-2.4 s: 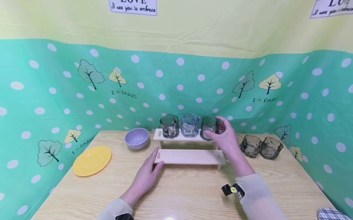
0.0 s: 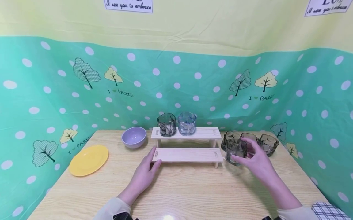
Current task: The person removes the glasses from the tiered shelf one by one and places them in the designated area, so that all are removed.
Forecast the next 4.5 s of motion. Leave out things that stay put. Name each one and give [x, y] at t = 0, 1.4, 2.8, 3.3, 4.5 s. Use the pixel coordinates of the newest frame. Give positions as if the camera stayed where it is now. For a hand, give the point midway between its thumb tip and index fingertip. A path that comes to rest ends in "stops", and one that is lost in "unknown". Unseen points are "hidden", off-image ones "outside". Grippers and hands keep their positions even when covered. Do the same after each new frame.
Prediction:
right hand: [237, 147] [235, 154] [236, 154] [237, 152] [207, 129]

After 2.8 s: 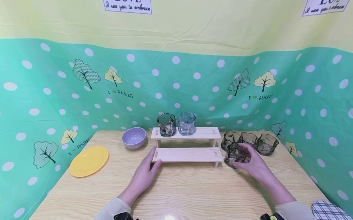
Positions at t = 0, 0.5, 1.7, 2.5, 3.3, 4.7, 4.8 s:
right hand: [235, 154] [237, 151] [206, 129] [191, 123] [184, 121] stops

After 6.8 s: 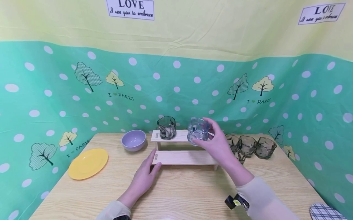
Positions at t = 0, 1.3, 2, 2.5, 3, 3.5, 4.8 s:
blue glass tumbler: [199, 131] [240, 141] [257, 145] [259, 148] [259, 154] [257, 157] [255, 159]
right hand: [196, 129] [239, 137] [256, 142] [260, 145] [259, 150] [257, 154] [253, 157]

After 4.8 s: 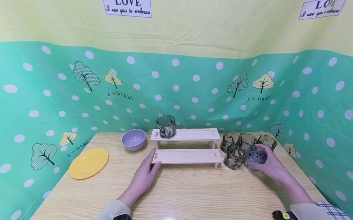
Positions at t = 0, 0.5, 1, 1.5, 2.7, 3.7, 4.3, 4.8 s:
right hand: [254, 155] [255, 153] [254, 143] [233, 133] [183, 129] [168, 125] [163, 122] [164, 122]

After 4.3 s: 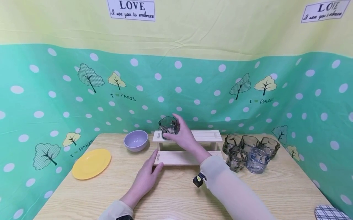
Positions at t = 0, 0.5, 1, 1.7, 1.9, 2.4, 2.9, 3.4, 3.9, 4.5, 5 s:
dark green glass tumbler: [169, 127] [169, 127] [170, 128] [170, 128] [170, 128] [171, 128] [173, 128] [179, 130] [194, 134] [220, 139] [247, 143]
right hand: [166, 123] [166, 124] [166, 125] [167, 126] [166, 126] [167, 126] [169, 125] [177, 128] [192, 131] [217, 135] [246, 139]

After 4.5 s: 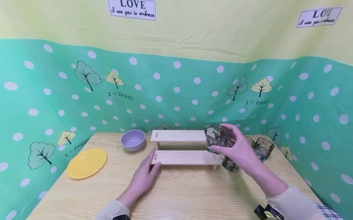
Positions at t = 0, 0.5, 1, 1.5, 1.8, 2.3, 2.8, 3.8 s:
dark green glass tumbler: [217, 139] [243, 143] [265, 148] [278, 154] [280, 158] [278, 163] [277, 166] [274, 164]
right hand: [215, 135] [242, 139] [267, 144] [281, 150] [285, 153] [283, 158] [279, 161] [274, 161]

